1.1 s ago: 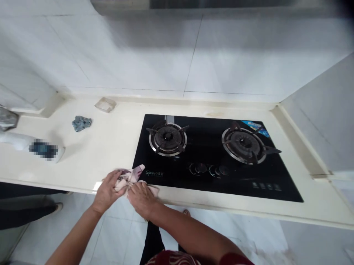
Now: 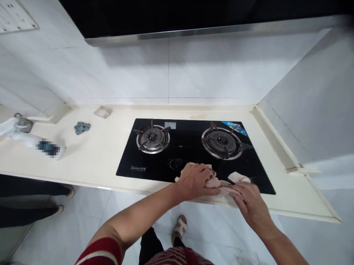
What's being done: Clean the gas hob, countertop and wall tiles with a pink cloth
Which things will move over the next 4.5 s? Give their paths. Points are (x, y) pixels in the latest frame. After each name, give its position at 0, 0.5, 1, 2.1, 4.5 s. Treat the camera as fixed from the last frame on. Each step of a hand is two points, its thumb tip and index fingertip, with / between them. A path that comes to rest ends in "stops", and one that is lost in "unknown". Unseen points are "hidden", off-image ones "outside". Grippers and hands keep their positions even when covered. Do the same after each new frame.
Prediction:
pink patterned cloth: (219, 183) (201, 182) (131, 178) (224, 167) (138, 124)
left hand: (220, 195)/(211, 180) (195, 202)/(193, 186) (125, 185)/(125, 180) (208, 185)/(213, 171) (117, 169)/(115, 159)
right hand: (231, 196)/(227, 189) (201, 192)/(202, 183) (130, 185)/(132, 183) (217, 166)/(219, 160) (141, 125)/(137, 121)

